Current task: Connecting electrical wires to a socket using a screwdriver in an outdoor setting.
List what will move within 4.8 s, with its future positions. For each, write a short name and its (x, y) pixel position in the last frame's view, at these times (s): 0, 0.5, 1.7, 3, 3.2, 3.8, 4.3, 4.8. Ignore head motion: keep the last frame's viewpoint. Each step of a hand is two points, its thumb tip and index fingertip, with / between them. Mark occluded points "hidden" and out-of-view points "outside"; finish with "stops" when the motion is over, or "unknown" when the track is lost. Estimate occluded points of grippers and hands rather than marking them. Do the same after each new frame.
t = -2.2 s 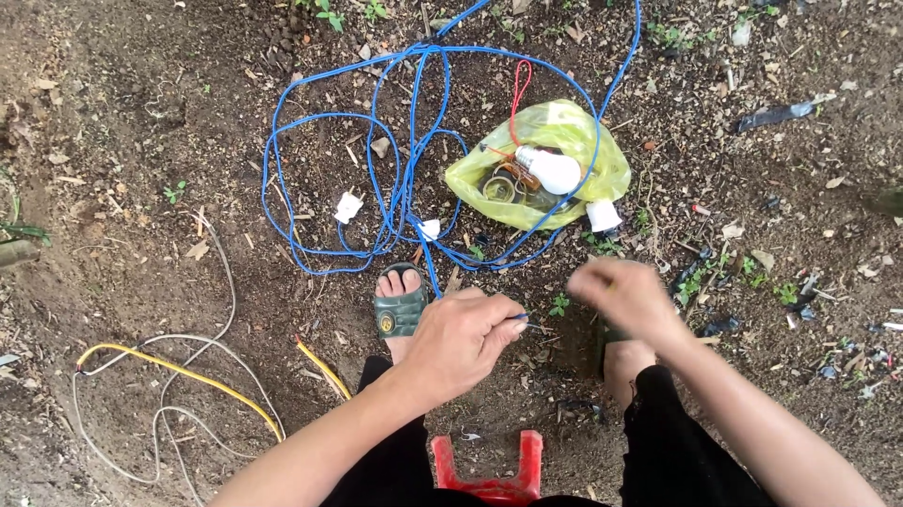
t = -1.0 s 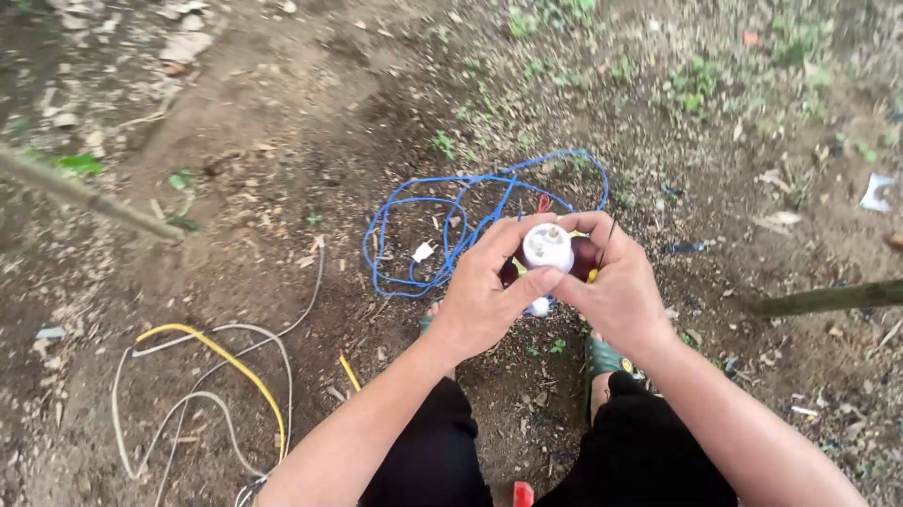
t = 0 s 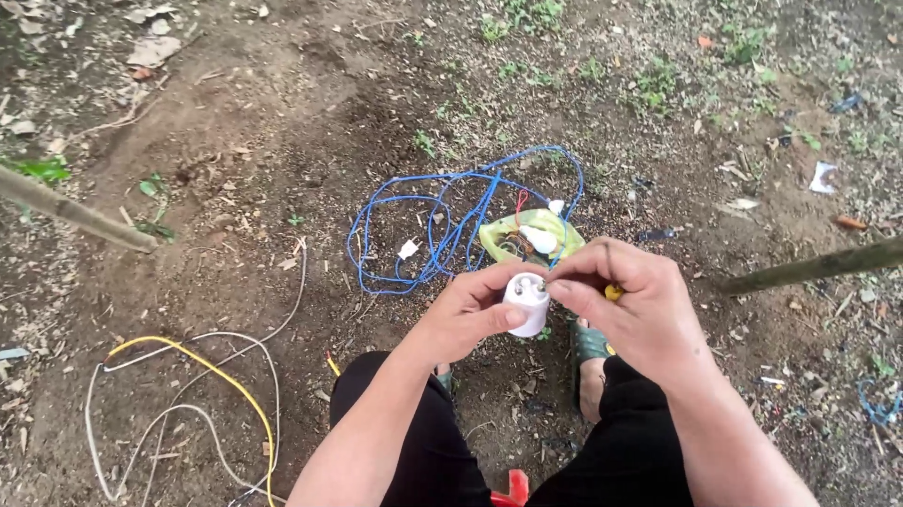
white lamp socket: (526, 304) (526, 301) (522, 312) (523, 323) (521, 319) (490, 283) (481, 284) (483, 268)
yellow and red screwdriver: (612, 292) (604, 287) (595, 295) (577, 305) (599, 290) (535, 293) (545, 285) (582, 286)
left hand: (524, 314)/(546, 277) (526, 315)/(547, 283) (520, 325)/(546, 297) (523, 333)/(536, 325) (516, 333)/(546, 306) (484, 308)/(501, 257) (467, 304)/(495, 257) (491, 291)/(494, 243)
right hand: (554, 284)/(550, 277) (545, 284)/(554, 284) (548, 298)/(540, 289) (528, 304)/(528, 309) (548, 292)/(534, 272) (504, 275)/(497, 265) (507, 274)/(498, 266) (537, 270)/(532, 266)

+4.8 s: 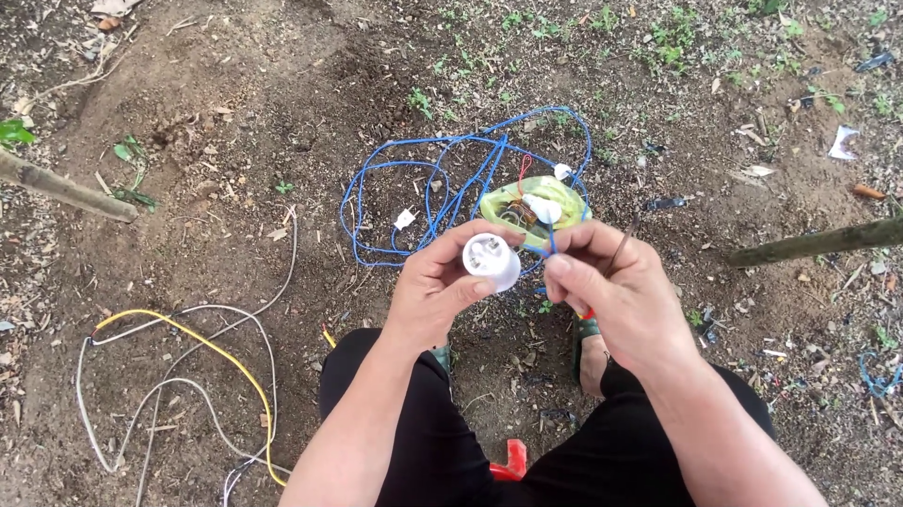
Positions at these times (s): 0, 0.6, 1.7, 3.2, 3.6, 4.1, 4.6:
yellow and red screwdriver: (601, 279) (588, 303) (582, 303) (571, 297) (565, 301) hidden hidden
right hand: (551, 260)/(545, 255) (534, 287)/(529, 280) (531, 279)/(529, 275) (538, 268)/(536, 266) (533, 272)/(531, 273) (527, 273)/(522, 271) (522, 276)/(518, 273)

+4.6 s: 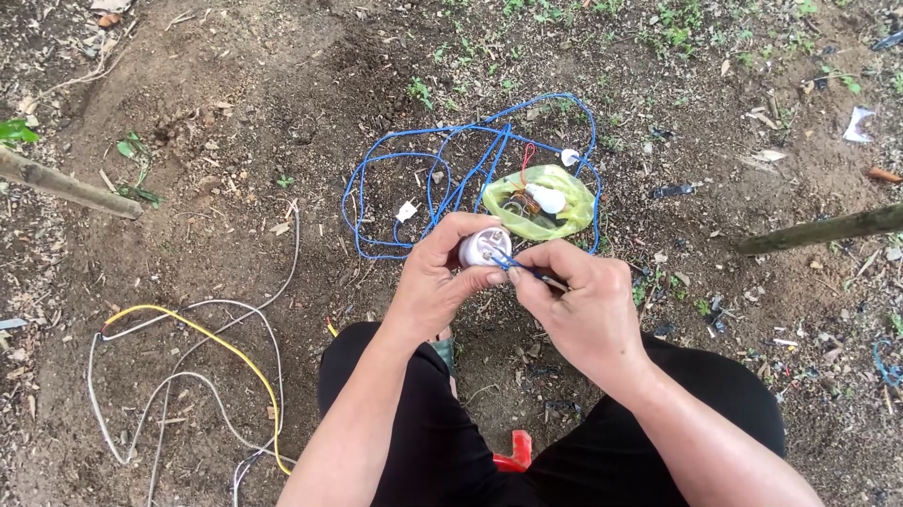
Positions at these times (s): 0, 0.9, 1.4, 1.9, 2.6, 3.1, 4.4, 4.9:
white lamp socket: (485, 248) (484, 248) (476, 248) (481, 256) (483, 272) (480, 248) (452, 241) (463, 246)
yellow and red screwdriver: hidden (567, 290) (552, 285) (555, 296) (549, 306) (560, 296) (591, 278) (578, 261)
left hand: (503, 275)/(494, 228) (497, 266)/(499, 220) (490, 275)/(493, 227) (486, 282)/(495, 235) (482, 297)/(505, 249) (493, 274)/(494, 225) (479, 263)/(468, 222) (490, 264)/(478, 225)
right hand: (520, 268)/(515, 265) (519, 267)/(514, 264) (514, 274)/(502, 279) (508, 285)/(499, 290) (501, 305)/(493, 314) (514, 278)/(506, 279) (603, 215)/(562, 223) (540, 260)/(531, 244)

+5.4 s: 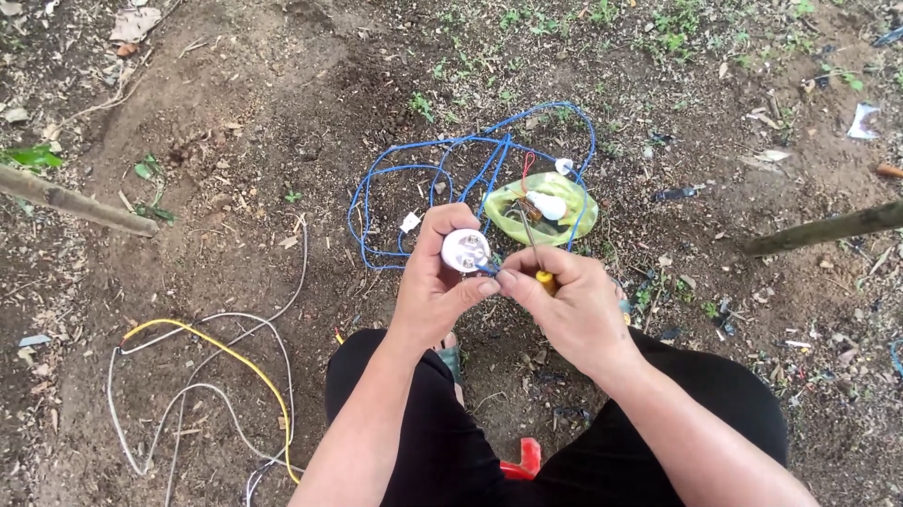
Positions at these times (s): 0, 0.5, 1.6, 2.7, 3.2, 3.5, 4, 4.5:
white lamp socket: (466, 251) (470, 255) (465, 252) (448, 238) (453, 240) stops
yellow and red screwdriver: (543, 277) (543, 281) (541, 263) (548, 266) stops
left hand: (494, 279)/(472, 229) (489, 271)/(481, 231) (489, 266)/(475, 230) (470, 256)/(455, 218) (474, 256)/(463, 222) (475, 259)/(467, 225) stops
right hand: (499, 272)/(500, 269) (499, 278)/(501, 274) (517, 266)/(505, 247) (553, 277)/(538, 256) (567, 268)/(564, 248) (565, 267)/(577, 241) (563, 273)/(568, 249) (564, 280)/(572, 249)

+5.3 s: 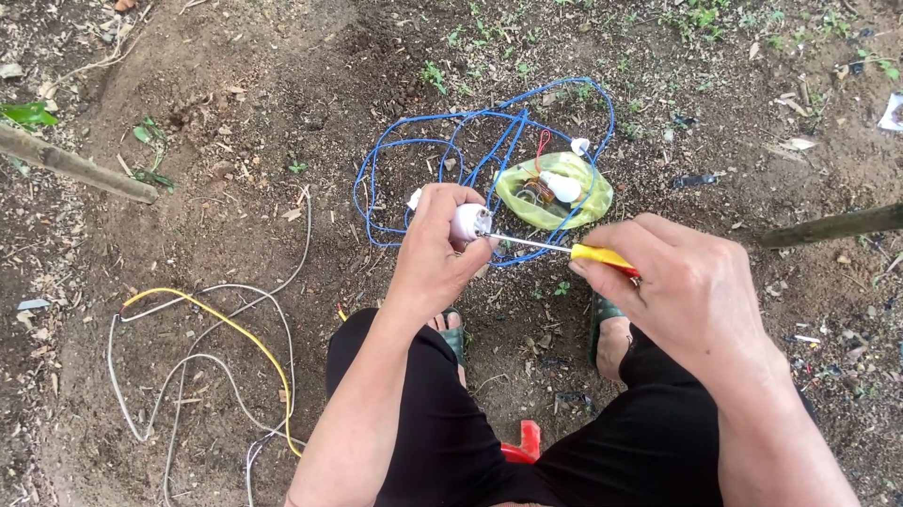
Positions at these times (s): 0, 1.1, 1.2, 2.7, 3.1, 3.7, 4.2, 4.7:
yellow and red screwdriver: (577, 252) (568, 255) (568, 254) (539, 263) (509, 253) (513, 254) (516, 270) (511, 262)
left hand: (489, 242)/(483, 209) (483, 239)/(474, 208) (484, 239)/(474, 206) (481, 249)/(476, 209) stops
right hand: (578, 262)/(589, 245) (569, 270)/(576, 251) (570, 266)/(581, 254) (555, 277)/(554, 267) (550, 266)/(530, 255) (539, 266)/(520, 243) (536, 279)/(513, 266) (531, 273)/(518, 255)

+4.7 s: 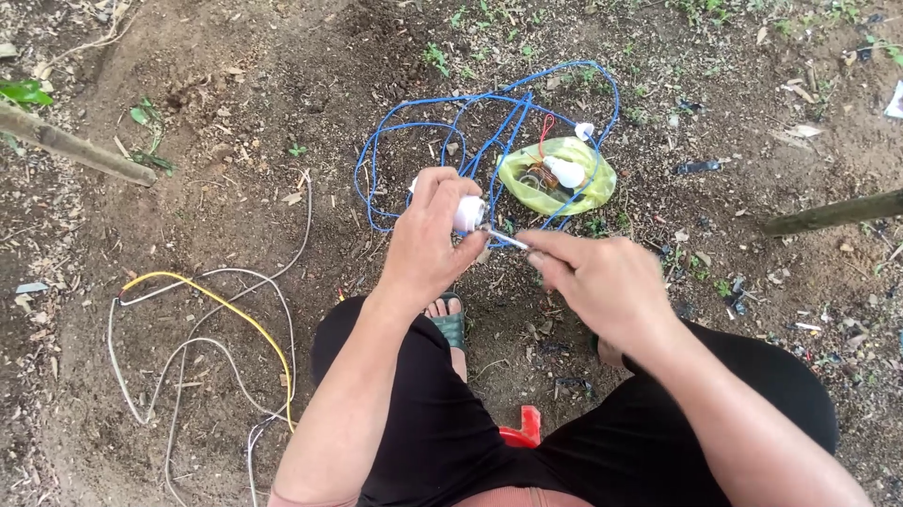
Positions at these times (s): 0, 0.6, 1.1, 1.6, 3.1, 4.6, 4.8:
white lamp socket: (470, 214) (471, 222) (460, 205) (478, 207) stops
yellow and red screwdriver: (516, 244) (516, 253) (573, 244) (561, 231) (561, 235) (551, 231) (551, 233)
left hand: (481, 230)/(476, 197) (482, 240)/(478, 204) (483, 220)/(470, 187) (489, 222)/(485, 184) (503, 229)/(491, 188) (508, 227)/(499, 181) (507, 222)/(500, 187)
right hand: (537, 254)/(524, 237) (540, 250)/(522, 252) (538, 244)/(524, 232) (511, 211)/(503, 212) (537, 213)/(532, 208) (527, 214)/(513, 205) (523, 220)/(511, 210)

